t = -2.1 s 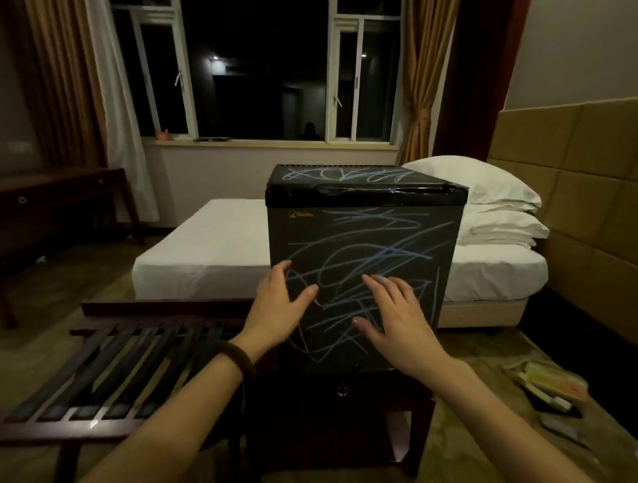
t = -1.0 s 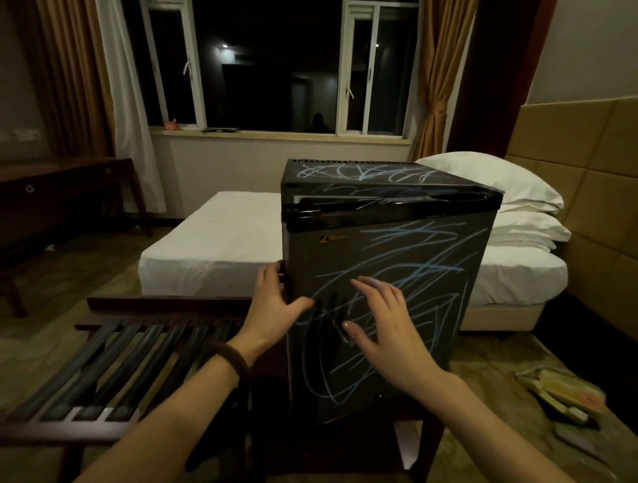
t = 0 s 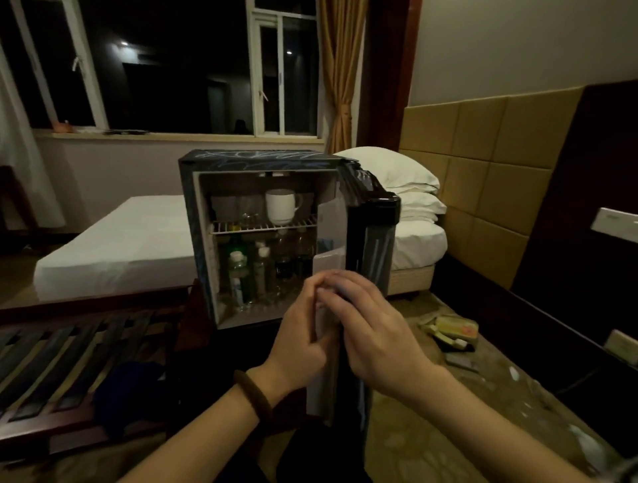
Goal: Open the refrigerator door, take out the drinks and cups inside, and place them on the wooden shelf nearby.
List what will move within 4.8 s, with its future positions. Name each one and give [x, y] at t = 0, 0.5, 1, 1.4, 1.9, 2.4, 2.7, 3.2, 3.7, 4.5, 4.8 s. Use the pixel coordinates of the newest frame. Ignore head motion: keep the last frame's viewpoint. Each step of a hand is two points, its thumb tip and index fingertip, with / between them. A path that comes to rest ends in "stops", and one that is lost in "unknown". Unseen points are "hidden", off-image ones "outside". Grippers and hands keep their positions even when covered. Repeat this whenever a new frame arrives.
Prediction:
black mini fridge door: [354, 299] [422, 297] [426, 305] stops
small clear bottle with white cap: [239, 279] [239, 279] [239, 279] [239, 279] [240, 276] [247, 283] [242, 277] [134, 303] [64, 339] [76, 355] [75, 362]
small clear bottle with white cap: [264, 274] [264, 274] [264, 274] [264, 274] [265, 273] [269, 277] [268, 270] [167, 294] [111, 334] [109, 349] [109, 349]
left hand: [348, 317]/[344, 280] [317, 293]/[311, 263] [281, 284]/[272, 265] [257, 271]/[250, 259] [254, 276]/[230, 262] [257, 283]/[238, 273] [254, 280]/[236, 262] [147, 308]/[124, 294] [76, 335]/[52, 332] [97, 341]/[81, 331] [151, 301]/[148, 287]
right hand: [335, 315]/[318, 284] [344, 296]/[344, 267] [324, 295]/[324, 269] [288, 276]/[290, 255] [262, 278]/[279, 264] [257, 285]/[271, 274] [251, 279]/[268, 264] [145, 314]/[162, 293] [93, 335]/[122, 328] [109, 350]/[122, 336] [154, 309]/[147, 305]

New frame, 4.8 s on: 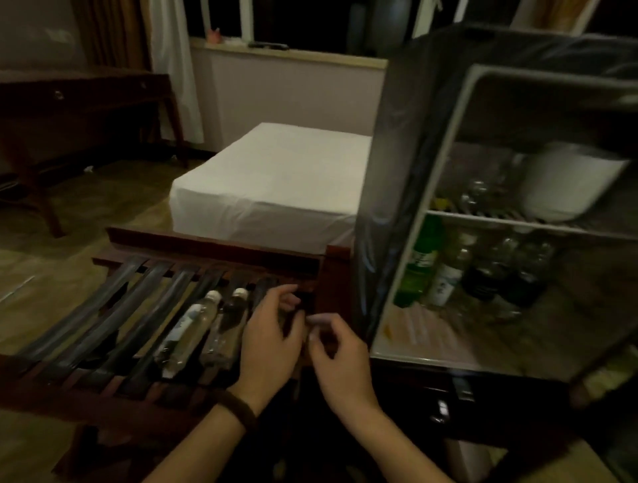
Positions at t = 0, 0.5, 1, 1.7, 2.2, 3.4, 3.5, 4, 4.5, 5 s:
green Sprite bottle: [419, 264] [419, 264] [420, 254] [473, 322] [178, 323] [122, 312] [119, 321] stops
small clear bottle with white label: [450, 271] [450, 271] [457, 263] [516, 332] [251, 318] [159, 313] stops
large water bottle with dark green label: [524, 279] [524, 279] [524, 279] [524, 279] [524, 279] [524, 279] [524, 279] [524, 279] [524, 279] [540, 270]
left hand: [302, 310]/[304, 289] [475, 295]/[437, 260] [440, 267]/[405, 239] [499, 364]/[465, 302] [200, 356]/[151, 302] [146, 302]/[132, 277] [153, 300]/[145, 277] [330, 313]/[345, 308] [505, 300]/[484, 271] [514, 278]/[488, 255]
right hand: [308, 331]/[300, 322] [461, 288]/[477, 266] [440, 267]/[467, 245] [489, 347]/[529, 304] [230, 310]/[268, 271] [156, 306]/[163, 289] [169, 299]/[175, 280] [366, 310]/[354, 302] [532, 295]/[560, 287] [513, 262]/[559, 254]

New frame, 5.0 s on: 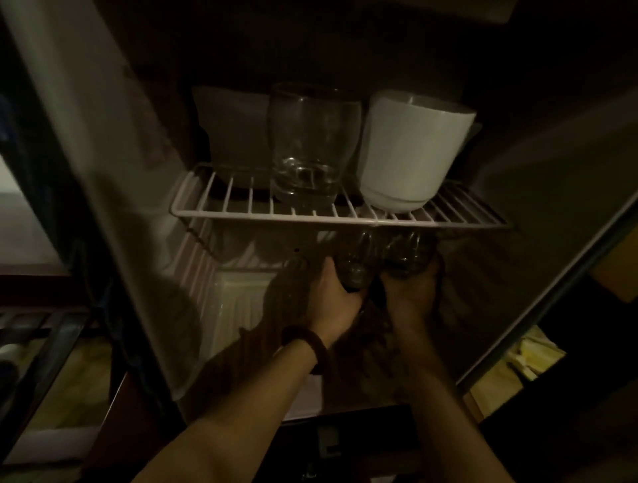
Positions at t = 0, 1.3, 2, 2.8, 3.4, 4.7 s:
large water bottle with dark green label: [356, 271] outside outside outside stops
large water bottle with dark green label: [407, 264] outside outside outside outside outside
left hand: [375, 281]/[348, 253] outside outside outside outside [354, 169]/[256, 88]
right hand: [377, 258]/[426, 241] outside outside outside outside [360, 166]/[476, 113]

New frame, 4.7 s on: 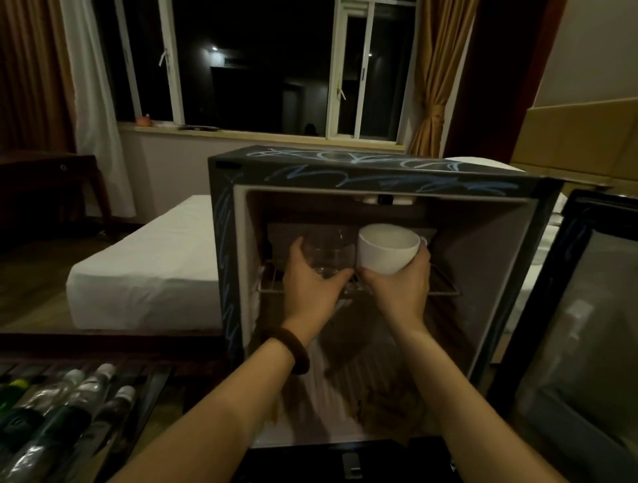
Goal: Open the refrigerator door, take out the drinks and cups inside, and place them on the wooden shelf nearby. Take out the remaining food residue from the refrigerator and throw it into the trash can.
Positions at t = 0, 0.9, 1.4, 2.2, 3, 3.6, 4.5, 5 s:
clear drinking glass: [329, 255] outside outside [125, 338] [154, 343] [147, 343] [147, 352] [147, 352]
white mug: [387, 254] [65, 398] [39, 357] [183, 326] [179, 344] [188, 344] [188, 350] [188, 350]
left hand: [351, 268]/[303, 231] [24, 394]/outside [16, 387]/outside [138, 341]/[113, 321] [161, 349]/[140, 327] [149, 347]/[124, 323] [142, 392]/[127, 350] [350, 438]/[342, 405]
right hand: [356, 264]/[417, 233] [15, 432]/[164, 314] [20, 385]/[91, 319] [167, 329]/[217, 315] [160, 352]/[209, 329] [169, 363]/[215, 332] [152, 416]/[162, 356] [378, 457]/[385, 431]

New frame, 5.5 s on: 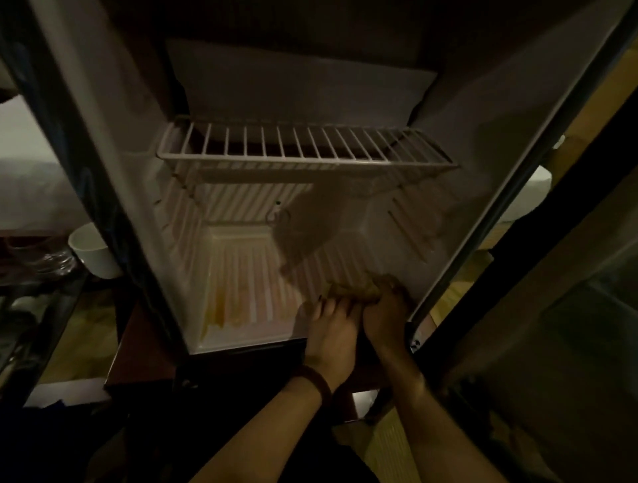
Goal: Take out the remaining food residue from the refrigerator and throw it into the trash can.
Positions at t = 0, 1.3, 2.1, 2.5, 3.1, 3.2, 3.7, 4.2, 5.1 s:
flat yellowish food scraps: [383, 287] outside hidden hidden hidden hidden hidden hidden hidden
crumpled pale food scrap: hidden hidden hidden hidden outside outside [553, 474] [556, 457] outside
right hand: [372, 298]/[371, 277] outside outside outside outside outside outside outside outside

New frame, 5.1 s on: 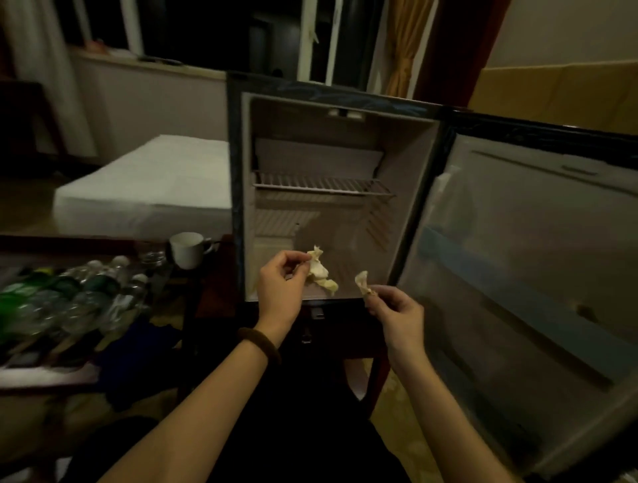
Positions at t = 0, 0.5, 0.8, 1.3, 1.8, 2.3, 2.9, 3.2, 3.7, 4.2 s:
crumpled pale food scrap: [319, 271] [17, 377] outside outside hidden hidden hidden hidden hidden hidden
small pale food scrap: [363, 284] [77, 360] outside outside hidden hidden hidden hidden hidden hidden
yellowish peel piece: [586, 313] hidden hidden hidden hidden hidden hidden hidden hidden [558, 257]
left hand: [306, 262]/[311, 259] [3, 364]/outside outside outside outside [122, 333]/[106, 307] [422, 273]/[416, 246] [508, 270]/[511, 245] [498, 260]/[473, 258] [477, 214]/[479, 217]
right hand: [364, 294]/[363, 287] [70, 358]/[76, 369] outside outside outside [118, 324]/[117, 323] [464, 264]/[455, 244] [573, 278]/[550, 259] [561, 288]/[548, 289] [567, 245]/[561, 218]

